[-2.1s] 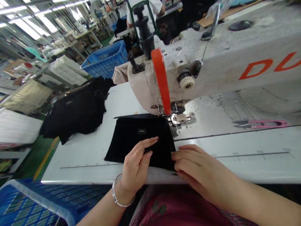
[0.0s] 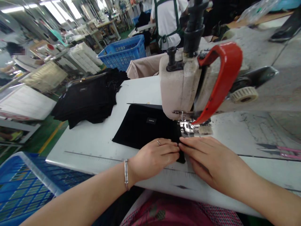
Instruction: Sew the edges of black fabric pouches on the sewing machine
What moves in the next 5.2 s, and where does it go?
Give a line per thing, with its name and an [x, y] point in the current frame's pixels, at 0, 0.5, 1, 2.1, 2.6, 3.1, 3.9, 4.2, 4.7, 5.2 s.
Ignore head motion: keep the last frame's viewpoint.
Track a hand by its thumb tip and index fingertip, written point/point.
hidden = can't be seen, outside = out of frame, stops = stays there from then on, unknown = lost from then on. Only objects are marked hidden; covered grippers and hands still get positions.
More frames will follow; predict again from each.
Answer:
black fabric zipper pouch: [147, 130] [149, 126] [149, 126] [147, 105] [144, 107] [160, 178] [159, 160] [159, 163] stops
left hand: [177, 161]/[182, 158] [175, 156]/[182, 155] [174, 158]/[181, 158] [170, 123]/[176, 125] [168, 119]/[176, 116] [175, 144]/[183, 135] [166, 213]/[182, 195] [162, 212]/[178, 206] outside outside/[191, 225]
right hand: [192, 159]/[179, 149] [197, 168]/[186, 166] [197, 165]/[183, 157] [188, 148]/[181, 135] [196, 140]/[195, 135] [194, 147]/[184, 142] [198, 223]/outside [187, 214]/[182, 219] outside outside

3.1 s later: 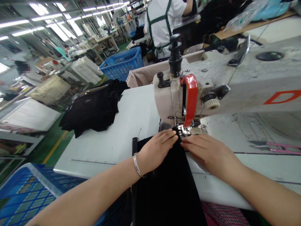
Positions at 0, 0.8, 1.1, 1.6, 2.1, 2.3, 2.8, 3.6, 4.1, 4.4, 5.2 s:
black fabric zipper pouch: [162, 179] [160, 162] [160, 165] [162, 166] [161, 164] [161, 165] [161, 162] [157, 131] [156, 117] [155, 110] [152, 110]
left hand: [174, 146]/[181, 137] [169, 211]/[183, 193] [165, 210]/[179, 202] outside/[196, 223] outside/[193, 222] outside/[192, 222] [185, 222]/[189, 222] [178, 173]/[183, 169] [173, 148]/[178, 146] [172, 134]/[177, 134] [168, 130]/[175, 127]
right hand: [191, 148]/[182, 144] [200, 219]/outside [189, 211]/[185, 218] outside outside outside outside [192, 179]/[182, 169] [188, 154]/[180, 147] [186, 142]/[180, 133] [195, 137]/[193, 134]

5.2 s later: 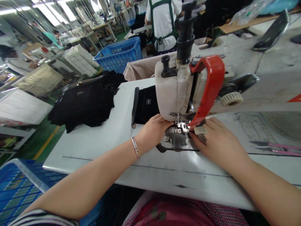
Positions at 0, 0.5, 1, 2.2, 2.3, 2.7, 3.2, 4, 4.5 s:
black fabric zipper pouch: [151, 105] [144, 153] [149, 156] [150, 133] [150, 128] [150, 116] [151, 114] [149, 113] [148, 113]
left hand: [167, 128]/[175, 125] [170, 146]/[179, 136] [174, 146]/[180, 133] [178, 164]/[182, 152] [176, 158]/[181, 148] [174, 142]/[178, 135] [171, 138]/[175, 137] [175, 130]/[176, 129] [174, 129]/[176, 128]
right hand: [195, 135]/[194, 133] [200, 133]/[197, 133] [191, 146]/[182, 143] [192, 152]/[180, 151] [192, 150]/[179, 147] [189, 143]/[179, 135] [190, 136]/[197, 141] [188, 136]/[183, 133] [187, 134]/[183, 134]

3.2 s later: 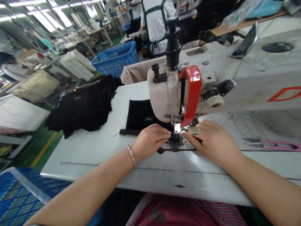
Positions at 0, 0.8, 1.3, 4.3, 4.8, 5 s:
left hand: [168, 139]/[173, 138] [172, 131]/[174, 130] [171, 130]/[173, 129] [56, 151]/[53, 144] [96, 113]/[94, 108] [76, 102]/[78, 101]
right hand: [187, 136]/[194, 141] [185, 136]/[180, 134] [184, 135]/[180, 135] unknown

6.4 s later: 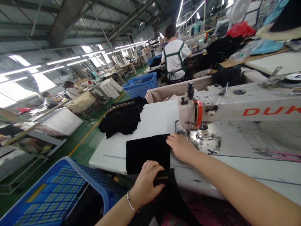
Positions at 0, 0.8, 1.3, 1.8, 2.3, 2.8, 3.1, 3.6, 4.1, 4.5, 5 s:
black fabric zipper pouch: [153, 173] [160, 181] [169, 181] [171, 177] [172, 177] [176, 180] [175, 181] [147, 195] [166, 147] [170, 144] [169, 148]
left hand: [162, 184]/[165, 171] [156, 164]/[157, 159] [159, 165]/[159, 165] [160, 165]/[163, 159] [161, 162]/[163, 155] [167, 162]/[162, 151] [165, 160]/[161, 150] [168, 158]/[172, 147] [183, 131]/[184, 129] [185, 138]/[189, 134] [186, 142]/[192, 138]
right hand: [173, 145]/[165, 146] [181, 173]/[173, 170] [187, 173]/[187, 171] [180, 169]/[181, 171] [184, 163]/[176, 164] [186, 164]/[188, 170] [185, 163]/[188, 168] [180, 179]/[166, 178] [192, 144]/[187, 144] [196, 142]/[189, 140] [196, 148]/[190, 146]

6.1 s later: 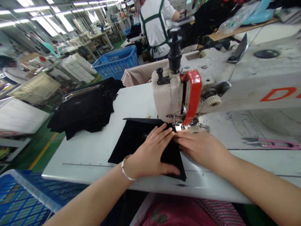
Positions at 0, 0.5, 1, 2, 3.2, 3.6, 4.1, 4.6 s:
black fabric zipper pouch: [146, 146] [147, 145] [148, 146] [148, 146] [149, 146] [150, 145] [147, 144] [145, 131]
left hand: [178, 168]/[178, 136] [162, 160]/[170, 149] [164, 165]/[175, 155] [166, 169]/[178, 161] [172, 173]/[181, 172] [176, 179]/[186, 175] [176, 180]/[184, 177] [174, 158]/[179, 157]
right hand: [184, 145]/[177, 142] [188, 138]/[191, 136] [191, 182]/[185, 184] [194, 185]/[185, 183] [193, 185]/[189, 183] [194, 187]/[189, 187] [193, 187]/[182, 178] [188, 168]/[178, 160]

